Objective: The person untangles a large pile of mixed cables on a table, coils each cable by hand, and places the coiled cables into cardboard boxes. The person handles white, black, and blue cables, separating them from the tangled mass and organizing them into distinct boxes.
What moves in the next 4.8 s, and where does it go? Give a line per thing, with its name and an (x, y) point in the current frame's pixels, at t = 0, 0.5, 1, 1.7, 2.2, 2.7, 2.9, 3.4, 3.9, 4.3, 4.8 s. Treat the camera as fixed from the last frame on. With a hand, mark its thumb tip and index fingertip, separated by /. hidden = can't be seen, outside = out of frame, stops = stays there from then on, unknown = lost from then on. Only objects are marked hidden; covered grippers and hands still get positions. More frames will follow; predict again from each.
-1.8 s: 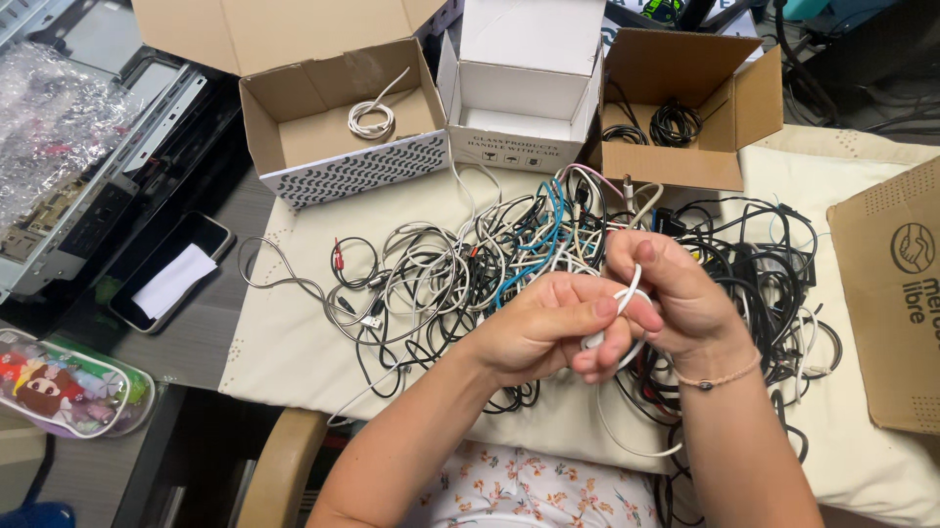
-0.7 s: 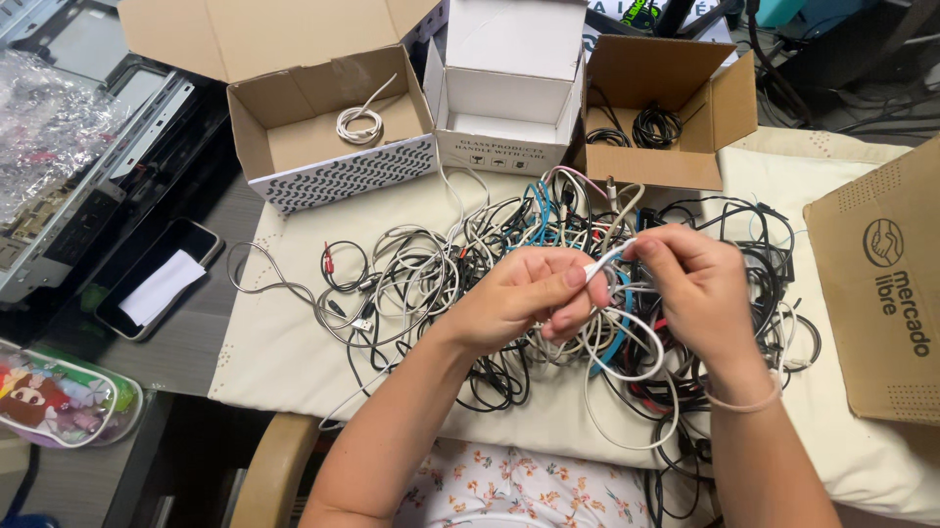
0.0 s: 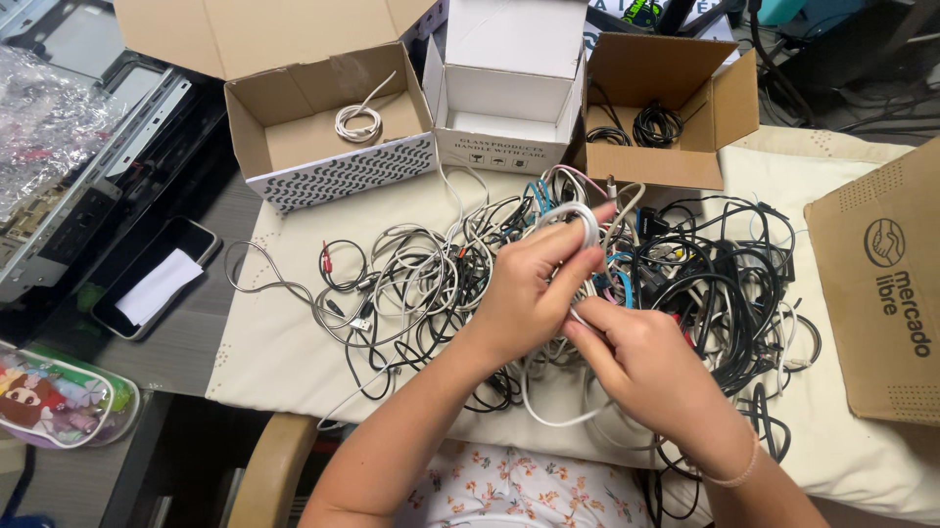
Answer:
white cable: (576, 242) (600, 309) (514, 205) (619, 294) (609, 260) (623, 246) (627, 253) (610, 257) (614, 272) (603, 258) (606, 249)
left hand: (594, 252)/(614, 223) (587, 300)/(568, 336) (513, 210)/(534, 203) (621, 293)/(593, 324) (590, 236)/(585, 278) (599, 238)/(616, 276) (597, 244)/(598, 280) (590, 248)/(592, 279) (610, 260)/(593, 284) (572, 237)/(582, 264) (575, 236)/(597, 240)
right hand: (569, 331)/(584, 346) (620, 285)/(631, 293) (557, 330)/(566, 340) (631, 282)/(653, 270) (631, 262)/(612, 242) (629, 266)/(641, 234) (640, 266)/(657, 228) (623, 278)/(616, 269) (620, 292)/(610, 294) (685, 301)/(642, 315) (605, 298)/(615, 292)

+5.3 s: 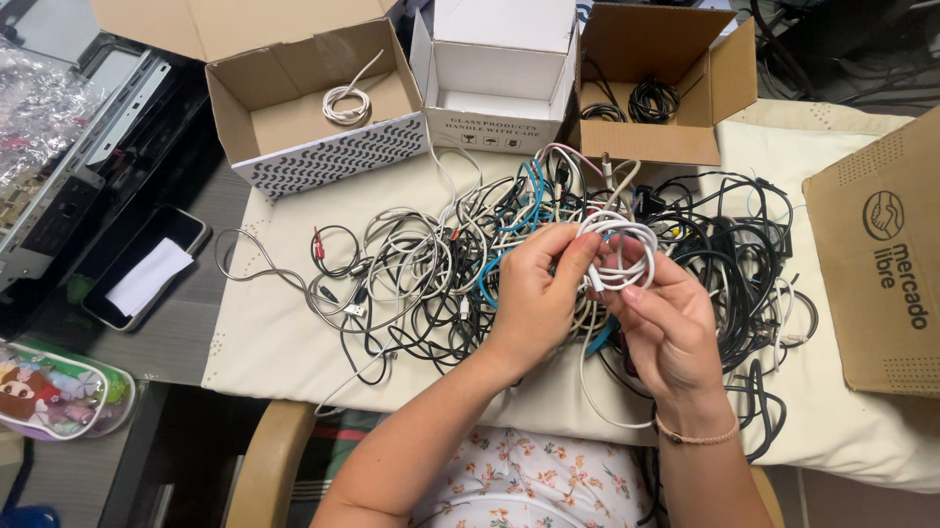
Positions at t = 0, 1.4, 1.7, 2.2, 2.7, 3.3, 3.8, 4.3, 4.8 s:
white cable: (617, 252) (604, 283) (599, 272) (581, 258) (594, 247) (417, 185) (360, 83) (387, 93) (380, 97)
left hand: (594, 233)/(606, 251) (608, 253)/(590, 274) (585, 237)/(568, 269) (546, 231)/(555, 253) (581, 262)/(579, 261) (395, 197)/(398, 186) (348, 89)/(350, 93) (386, 88)/(367, 93) (548, 204)/(532, 200)
right hand: (623, 287)/(620, 245) (615, 268)/(619, 268) (670, 300)/(671, 306) (632, 306)/(635, 305) (611, 287)/(623, 243) (426, 188)/(430, 180) (374, 149)/(388, 130) (481, 204)/(467, 189) (629, 260)/(616, 237)

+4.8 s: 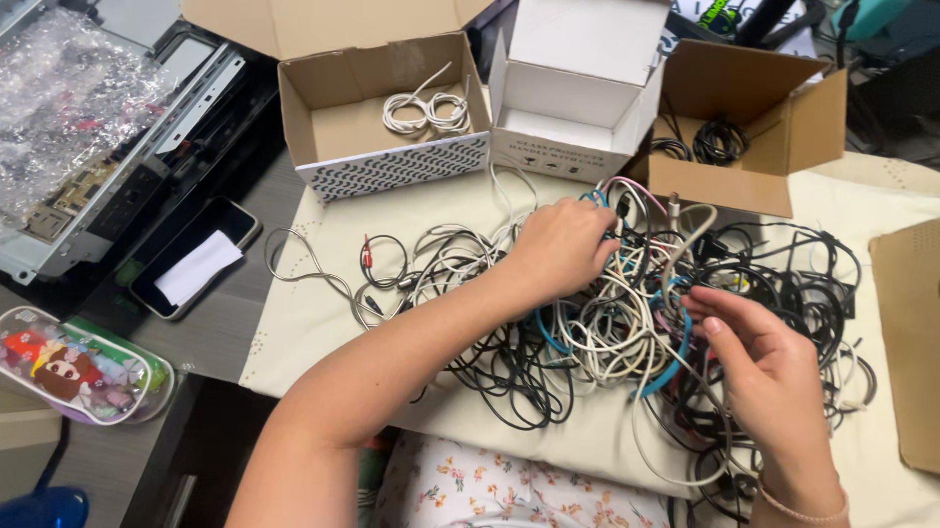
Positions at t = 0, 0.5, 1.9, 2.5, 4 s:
long off-white cable: hidden (669, 276) (640, 214) (689, 191) outside
left hand: (618, 245)/(599, 238) (692, 253)/(683, 265) (613, 174)/(630, 195) (695, 117)/(711, 145) (607, 259)/(602, 251)
right hand: (710, 320)/(694, 292) (715, 375)/(707, 339) (629, 294)/(631, 246) (605, 318)/(579, 279) outside/(909, 135)

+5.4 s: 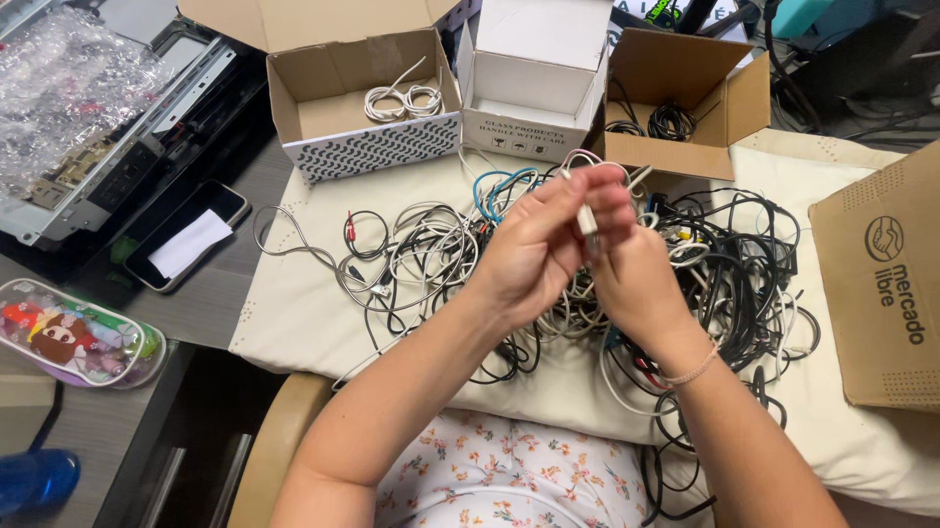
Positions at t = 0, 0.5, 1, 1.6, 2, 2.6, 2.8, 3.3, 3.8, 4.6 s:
long off-white cable: (590, 227) (635, 265) (569, 228) (578, 229) (611, 256) (599, 241) (565, 217) (592, 243) (471, 181) (682, 265)
left hand: (580, 183)/(617, 175) (609, 261)/(598, 294) (544, 177)/(585, 168) (591, 234)/(582, 236) (599, 272)/(538, 281) (567, 213)/(533, 259) (517, 181)/(484, 233) (478, 247)/(429, 275) (366, 141)/(378, 85) (634, 267)/(602, 310)
right hand: (588, 238)/(595, 253) (622, 282)/(644, 287) (604, 251)/(610, 263) (664, 263)/(614, 271) (672, 243)/(644, 225) (576, 267)/(561, 256) (636, 266)/(659, 314) (936, 185)/(917, 261) (668, 281)/(701, 325) unknown

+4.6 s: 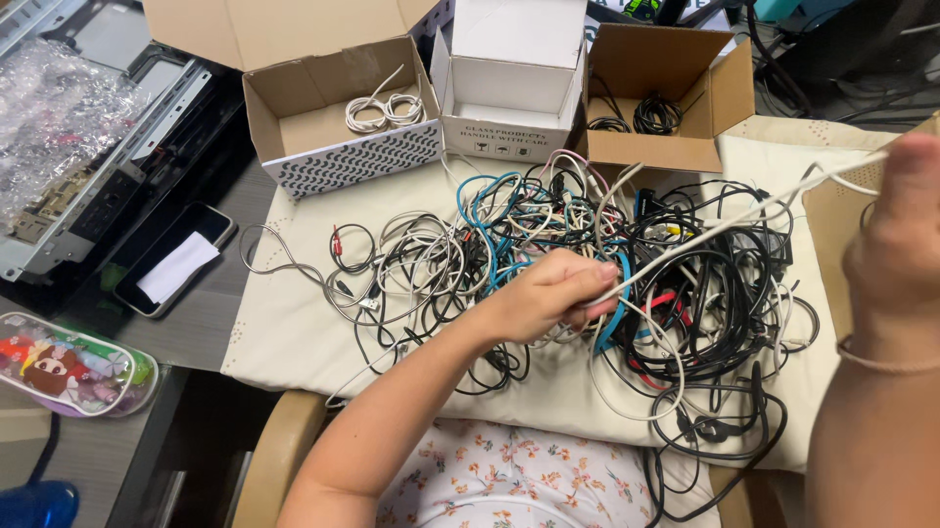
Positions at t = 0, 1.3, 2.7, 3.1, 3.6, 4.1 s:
long off-white cable: (661, 264) (630, 219) (629, 252) (632, 263) (636, 252) (635, 264)
left hand: (612, 269)/(584, 313) (602, 194)/(608, 239) (647, 219)/(633, 253) (637, 216)/(630, 241) (644, 231)/(626, 243) (643, 246)/(630, 259)

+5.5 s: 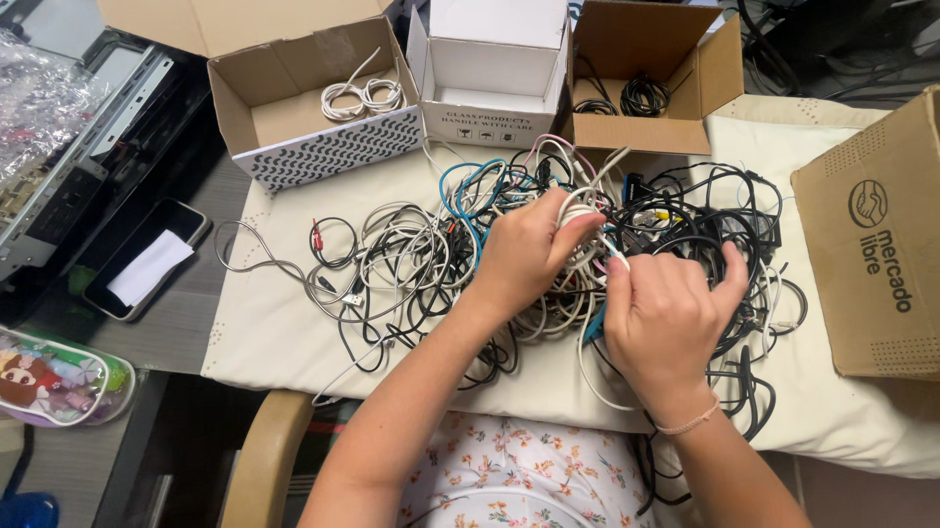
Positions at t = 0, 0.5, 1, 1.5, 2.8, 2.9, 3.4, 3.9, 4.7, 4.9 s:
long off-white cable: (583, 224) (562, 237) (588, 248) (594, 260) (565, 220) (574, 217) (600, 231) (533, 206) (295, 95) (302, 102)
left hand: (592, 219)/(570, 221) (549, 200)/(554, 226) (585, 215)/(579, 232) (605, 237)/(584, 238) (578, 189)/(566, 200) (580, 182)/(573, 193) (585, 240)/(596, 226) (517, 204)/(531, 188) (272, 93)/(263, 92) (281, 95)/(276, 93)
right hand: (615, 261)/(624, 284) (648, 269)/(630, 250) (604, 269)/(593, 233) (608, 263)/(588, 254) (609, 284)/(626, 241) (614, 275)/(631, 230) (641, 230)/(635, 206) (552, 210)/(541, 183) (301, 97)/(301, 89) (311, 104)/(317, 98)

